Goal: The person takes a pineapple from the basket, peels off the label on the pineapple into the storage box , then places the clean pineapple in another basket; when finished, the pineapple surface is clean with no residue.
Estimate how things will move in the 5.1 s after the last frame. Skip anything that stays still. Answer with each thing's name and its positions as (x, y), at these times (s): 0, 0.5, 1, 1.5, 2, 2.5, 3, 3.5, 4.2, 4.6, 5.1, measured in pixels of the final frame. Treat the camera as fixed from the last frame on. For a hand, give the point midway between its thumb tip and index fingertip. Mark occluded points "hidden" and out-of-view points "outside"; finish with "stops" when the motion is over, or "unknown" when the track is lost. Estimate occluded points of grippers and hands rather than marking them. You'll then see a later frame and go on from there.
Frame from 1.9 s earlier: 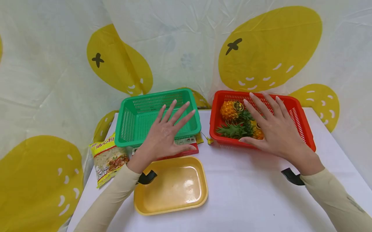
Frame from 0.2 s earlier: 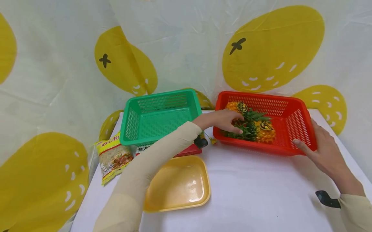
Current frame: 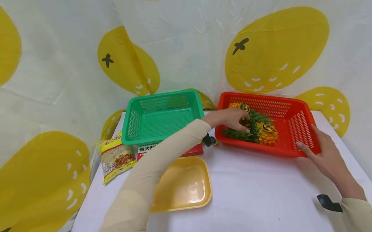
small pineapple: (262, 133) (262, 133) (262, 133) (262, 132) (262, 133) (263, 133) (269, 129) (268, 128) (269, 162) (262, 178) (256, 178)
black and yellow oval label: (269, 128) (269, 128) (269, 128) (269, 128) (269, 128) (269, 128) (277, 125) (277, 124) (281, 159) (275, 176) (267, 177)
left hand: (254, 125) (257, 131) (254, 131) (255, 130) (255, 131) (255, 130) (259, 125) (257, 124) (256, 153) (252, 167) (249, 169)

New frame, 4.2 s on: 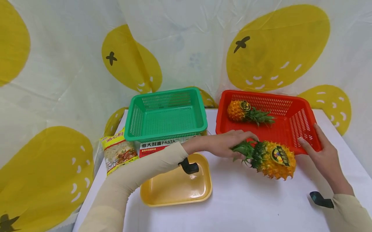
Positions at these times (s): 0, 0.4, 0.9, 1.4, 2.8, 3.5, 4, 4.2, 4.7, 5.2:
small pineapple: (269, 159) (262, 174) (256, 174) (254, 173) (253, 174) (253, 176) (254, 176) (253, 176) (251, 173) (251, 173)
black and yellow oval label: (280, 156) (274, 172) (267, 173) (263, 168) (262, 170) (262, 170) (263, 171) (261, 169) (233, 159) (205, 162)
left hand: (256, 150) (252, 164) (249, 166) (245, 167) (246, 170) (262, 163) (263, 166) (263, 164) (234, 155) (208, 159)
right hand: (314, 134) (313, 133) (318, 132) (330, 134) (267, 172) stops

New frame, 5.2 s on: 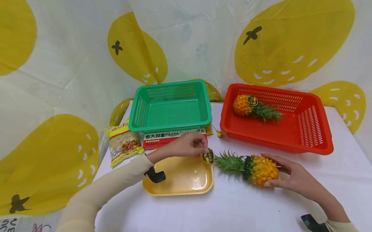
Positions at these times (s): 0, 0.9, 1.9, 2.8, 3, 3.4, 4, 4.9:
black and yellow oval label: (208, 156) (198, 166) stops
left hand: (210, 153) (200, 163) (197, 159) (201, 160) (207, 158) (228, 154) (249, 163) (258, 170)

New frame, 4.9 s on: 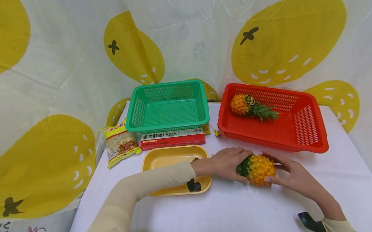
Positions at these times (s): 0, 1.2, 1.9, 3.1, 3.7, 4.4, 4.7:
small pineapple: (253, 169) (252, 170) (254, 170) (251, 154) (217, 122) (188, 96) (187, 94)
left hand: (256, 169) (255, 170) (257, 171) (251, 154) (218, 123) (189, 96) (187, 95)
right hand: (269, 164) (318, 133) stops

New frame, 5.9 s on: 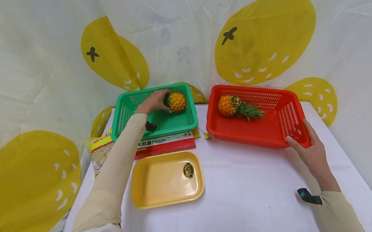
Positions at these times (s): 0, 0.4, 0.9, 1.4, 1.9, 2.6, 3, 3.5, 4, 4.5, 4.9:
left hand: (175, 102) (173, 103) (172, 103) (172, 102) (175, 99) (203, 96) (225, 98) (238, 99) (239, 105) (238, 107) (238, 108)

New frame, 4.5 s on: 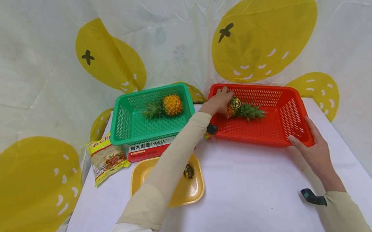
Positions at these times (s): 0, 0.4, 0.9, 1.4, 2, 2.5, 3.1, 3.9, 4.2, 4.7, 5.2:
small pineapple: (235, 108) (236, 109) (238, 107) (236, 104) (239, 113) (236, 135) (232, 154) (233, 168) stops
left hand: (237, 106) (237, 107) (238, 106) (237, 103) (239, 111) (234, 133) (230, 152) (232, 166) stops
right hand: (303, 129) (303, 128) (303, 128) (303, 128) (304, 128) (304, 128) (304, 128) (304, 129) (304, 129) (309, 126) (273, 143)

